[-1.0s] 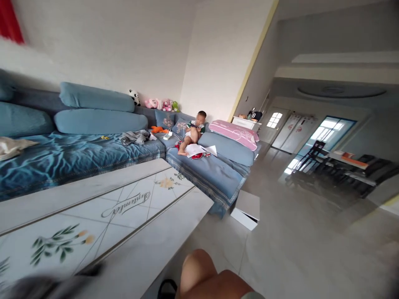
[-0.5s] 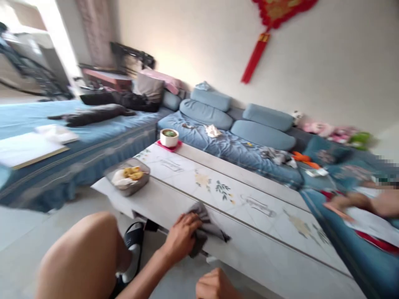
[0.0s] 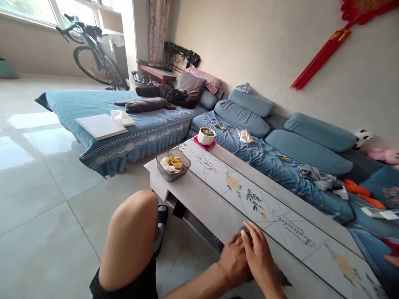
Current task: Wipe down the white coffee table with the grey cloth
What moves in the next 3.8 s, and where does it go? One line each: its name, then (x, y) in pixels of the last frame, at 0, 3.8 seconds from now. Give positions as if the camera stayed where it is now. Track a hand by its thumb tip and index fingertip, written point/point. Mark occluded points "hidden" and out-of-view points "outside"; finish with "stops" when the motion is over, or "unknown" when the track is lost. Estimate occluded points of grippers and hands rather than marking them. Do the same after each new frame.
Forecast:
grey cloth: (251, 246) (241, 254)
left hand: (251, 260)/(259, 245) outside/(215, 278)
right hand: (242, 233)/(240, 225) (241, 253)/(238, 252)

